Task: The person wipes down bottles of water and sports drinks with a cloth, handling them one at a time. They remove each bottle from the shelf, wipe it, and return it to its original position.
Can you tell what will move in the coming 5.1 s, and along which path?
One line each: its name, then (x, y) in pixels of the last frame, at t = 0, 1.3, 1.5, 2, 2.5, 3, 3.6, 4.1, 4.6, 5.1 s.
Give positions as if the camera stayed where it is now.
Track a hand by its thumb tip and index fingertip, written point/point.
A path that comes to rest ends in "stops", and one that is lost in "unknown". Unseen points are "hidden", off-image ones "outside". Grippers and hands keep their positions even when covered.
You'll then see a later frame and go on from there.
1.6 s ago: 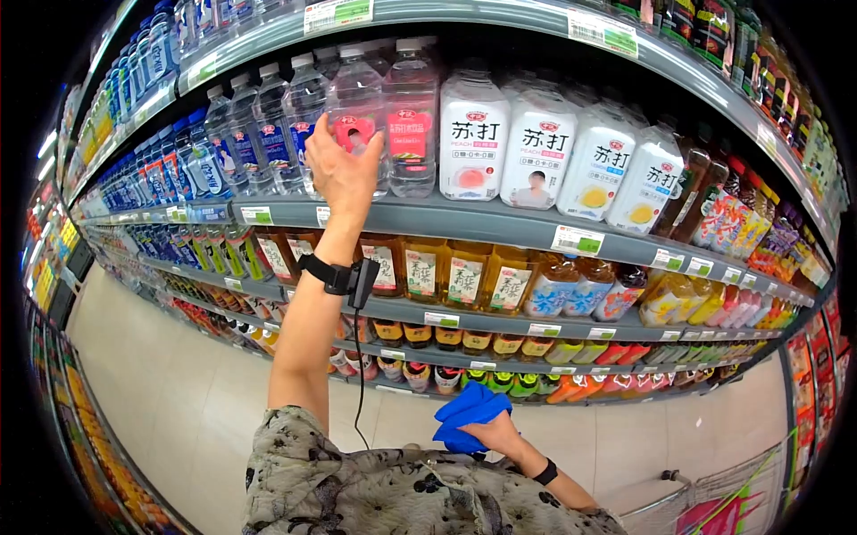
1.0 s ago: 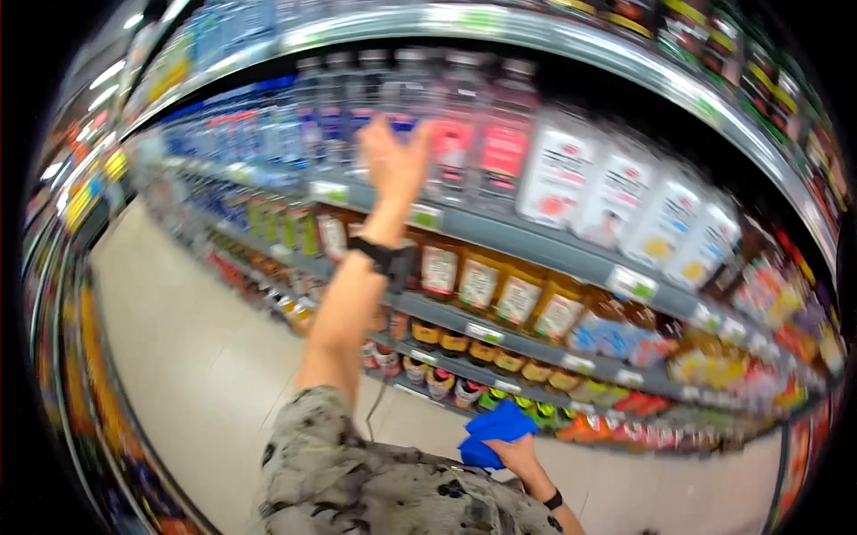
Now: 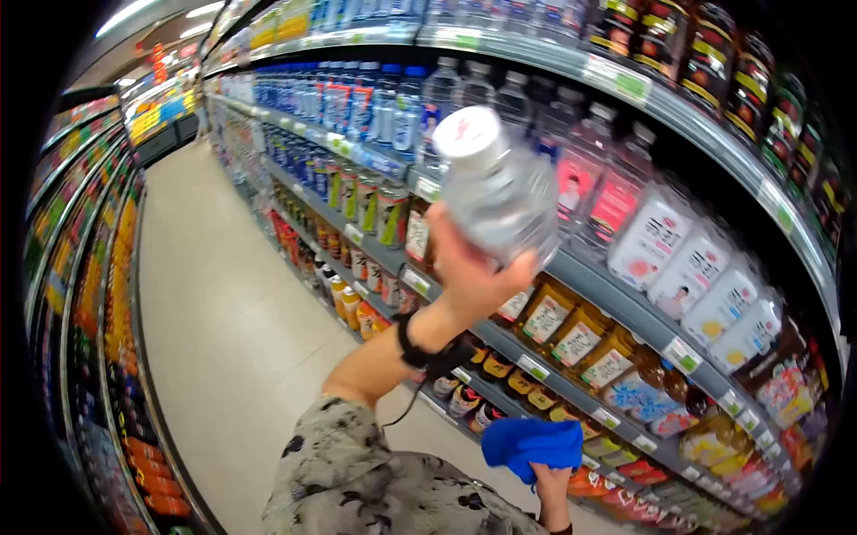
blue cloth: (530, 445) (550, 417) (537, 420) (519, 457) (587, 417) (608, 393) (500, 428) (484, 375) (496, 398) (498, 401)
clear water bottle with blue label: (498, 198) (536, 378) (531, 354) (564, 377) (561, 380) (553, 398) (527, 361) (459, 290) (520, 135) (533, 143)
left hand: (531, 255)/(465, 181) (533, 391)/(531, 348) (541, 383)/(518, 323) (551, 425)/(565, 374) (549, 423)/(539, 370) (547, 434)/(537, 387) (513, 412)/(500, 340) (473, 329)/(467, 282) (540, 169)/(515, 130) (543, 168)/(522, 138)
right hand: (532, 452)/(546, 433) (539, 417)/(533, 392) (530, 423)/(530, 388) (553, 409)/(533, 393) (553, 414)/(565, 407) (581, 393)/(591, 372) (496, 412)/(507, 382) (463, 359)/(482, 349) (478, 386)/(494, 379) (483, 392)/(495, 388)

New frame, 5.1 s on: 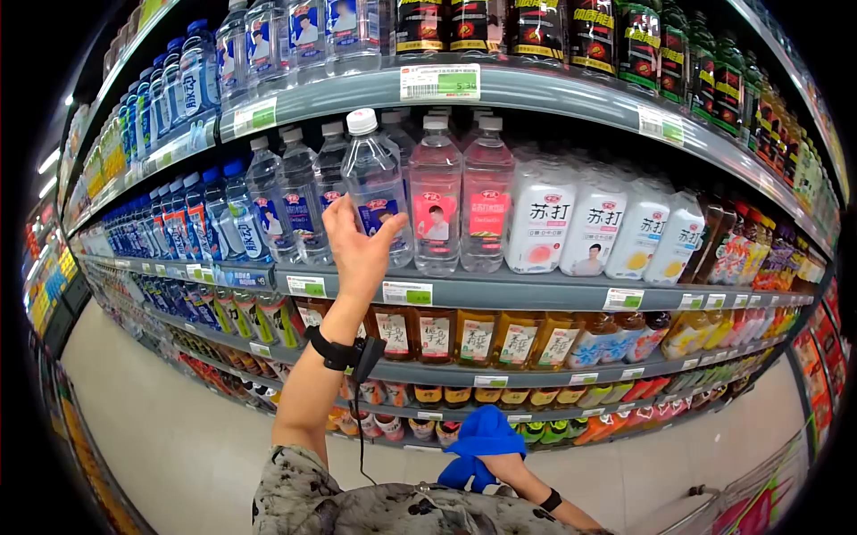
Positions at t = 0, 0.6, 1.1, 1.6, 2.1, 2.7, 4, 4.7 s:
blue cloth: (481, 441) (478, 439) (491, 445) (501, 452) (505, 460) (327, 440) (339, 448) (370, 466)
clear water bottle with blue label: (331, 171) (331, 171) (331, 171) (336, 200) (308, 239) (288, 419) (295, 402) (335, 384)
left hand: (398, 214)/(363, 192) (404, 213)/(356, 184) (342, 165)/(296, 151) (340, 188)/(302, 163) (312, 227)/(252, 215) (277, 443)/(282, 388) (250, 371)/(286, 358) (320, 431)/(361, 387)
right hand: (462, 442)/(470, 433) (461, 443)/(467, 433) (477, 446)/(481, 431) (488, 451)/(490, 444) (489, 458)/(496, 447) (293, 455)/(294, 427) (313, 455)/(322, 412) (374, 417)/(364, 399)

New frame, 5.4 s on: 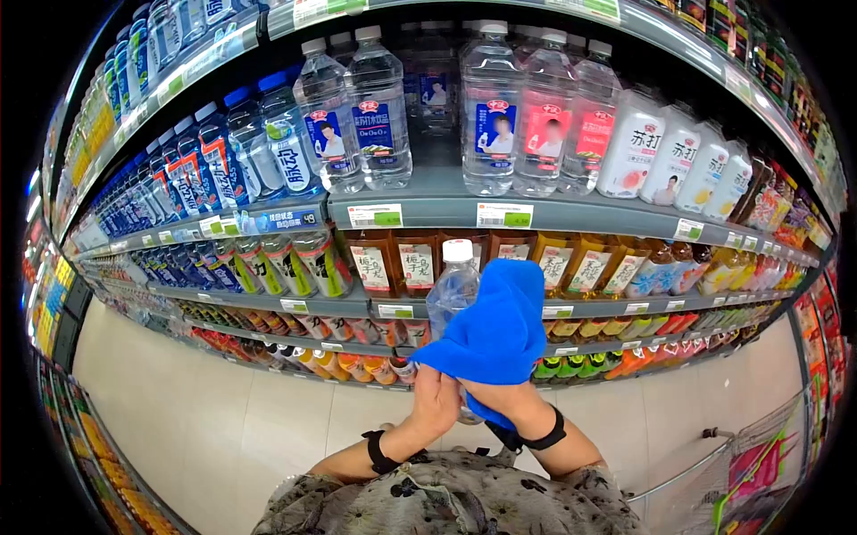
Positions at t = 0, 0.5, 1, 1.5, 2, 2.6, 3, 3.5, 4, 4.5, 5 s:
blue cloth: (495, 332) (466, 384) (484, 374) (490, 379) (495, 393) (497, 396) (502, 398) (500, 399) (502, 400) (501, 397) (481, 376)
clear water bottle with blue label: (454, 314) (427, 307) (426, 319) (366, 162) (415, 113) (430, 107) (432, 104) (433, 112) stops
clear water bottle with blue label: (379, 112) (379, 112) (379, 112) (379, 112) (379, 112) (379, 112) (379, 112) (382, 109) (362, 118) (299, 174) (430, 361)
left hand: (451, 363)/(452, 344) (405, 357)/(404, 300) (477, 380)/(446, 315) (428, 206)/(362, 164) (457, 146)/(401, 106) (460, 135)/(399, 95) (458, 130)/(399, 94) (389, 65)/(338, 50) (388, 115)/(330, 84) (265, 196)/(223, 134) (431, 390)/(415, 315)
right hand: (445, 349)/(454, 327) (441, 380)/(447, 345) (442, 379)/(455, 329) (460, 379)/(464, 370) (470, 387)/(476, 378) (470, 393)/(473, 386) (476, 394)/(482, 383) (476, 392)/(483, 386) (479, 394)/(484, 386) (474, 392)/(480, 379) (429, 395)/(444, 347)

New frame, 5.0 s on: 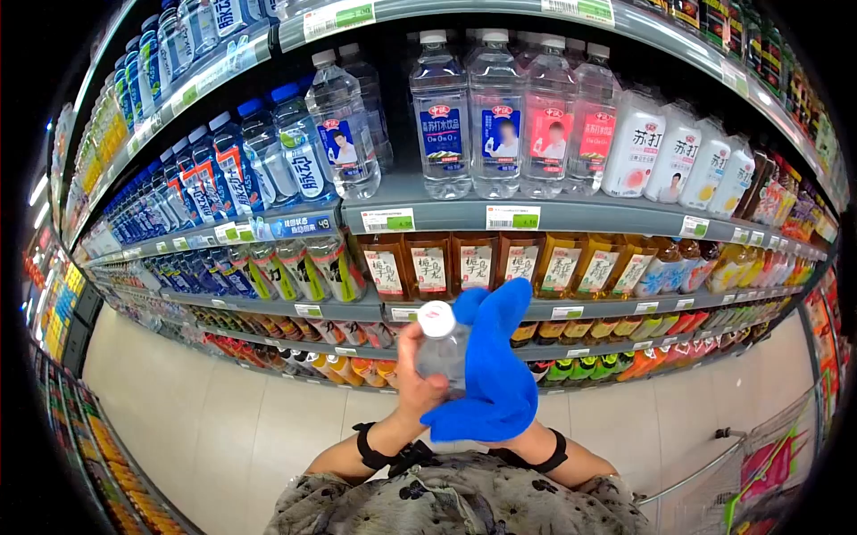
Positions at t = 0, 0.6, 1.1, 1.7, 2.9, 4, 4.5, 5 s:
blue cloth: (491, 372) (495, 372) (480, 418) (500, 365) (466, 421) (484, 381) (469, 402) (483, 405)
clear water bottle with blue label: (442, 358) (459, 363) (470, 320) (473, 339) (456, 351) (411, 320) (320, 162) (375, 117)
left hand: (443, 384)/(427, 314) (426, 343)/(426, 310) (465, 357)/(429, 270) (448, 347)/(455, 320) (414, 357)/(436, 318) (468, 354)/(423, 311) (394, 195)/(313, 149) (408, 142)/(340, 117)
right hand: (441, 391)/(456, 344) (473, 382)/(470, 348) (502, 352)/(464, 353) (461, 375)/(465, 358) (482, 392)/(464, 368) (457, 372)/(462, 361) (451, 397)/(451, 391) (463, 402)/(465, 397)

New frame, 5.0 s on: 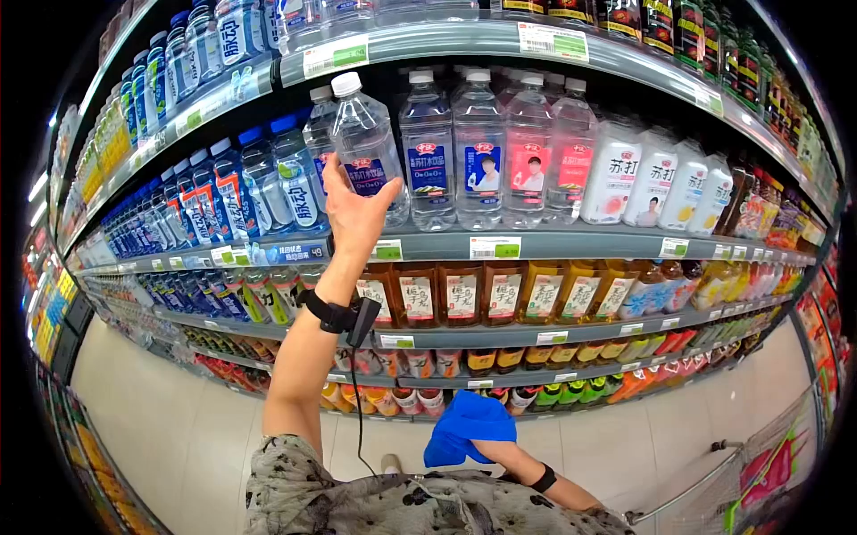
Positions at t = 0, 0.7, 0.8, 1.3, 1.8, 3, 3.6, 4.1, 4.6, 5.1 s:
blue cloth: (469, 425) (470, 424) (471, 423) (476, 424) (472, 426) (470, 397) (469, 429) (484, 447) (491, 384) (488, 365)
clear water bottle with blue label: (323, 134) (323, 134) (323, 134) (338, 160) (314, 178) (439, 392) (412, 372) (445, 379) (458, 368) (446, 382)
left hand: (396, 177)/(334, 151) (401, 177)/(350, 148) (402, 174)/(351, 148) (342, 131)/(296, 121) (333, 173)/(277, 158) (468, 423)/(426, 360) (429, 384)/(377, 322) (458, 431)/(461, 356) (443, 381)/(442, 358) (439, 381)/(430, 360)
right hand: (449, 422)/(451, 418) (452, 419)/(458, 419) (454, 417)/(459, 417) (462, 418)/(465, 413) (456, 421)/(460, 415) (439, 398)/(449, 361) (447, 425)/(442, 390) (473, 420)/(454, 419) (452, 388)/(461, 375) (455, 369)/(469, 339)

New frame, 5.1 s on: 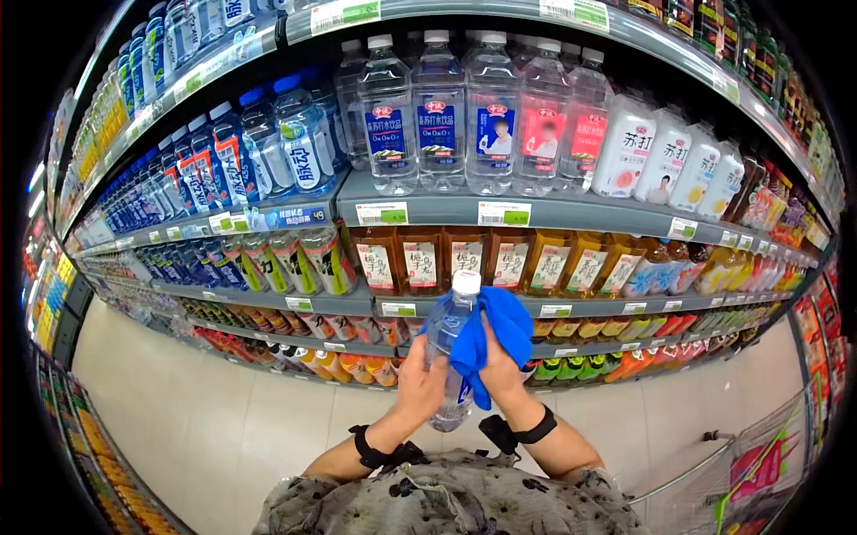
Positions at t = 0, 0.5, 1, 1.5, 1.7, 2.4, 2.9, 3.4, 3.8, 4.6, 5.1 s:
blue cloth: (494, 334) (447, 402) (468, 388) (510, 367) (513, 371) (472, 403) (475, 403) (479, 403) stops
clear water bottle with blue label: (453, 350) (427, 324) (412, 322) (455, 397) (452, 395) (288, 143) (328, 125) (338, 122) stops
left hand: (443, 350)/(434, 328) (394, 352)/(405, 299) (454, 363)/(408, 306) (456, 437)/(442, 369) (449, 431)/(438, 366) (313, 162)/(272, 128) (341, 145)/(317, 121) (349, 136)/(325, 101) (348, 137)/(309, 109) (360, 165)/(312, 141) (336, 157)/(291, 143)
right hand: (460, 338)/(476, 306) (454, 376)/(439, 361) (449, 382)/(448, 376) (483, 375)/(486, 342) (480, 366)/(480, 360) (450, 394)/(449, 401) (455, 394)/(455, 395) (461, 396)/(456, 393) (466, 398)/(457, 396) unknown

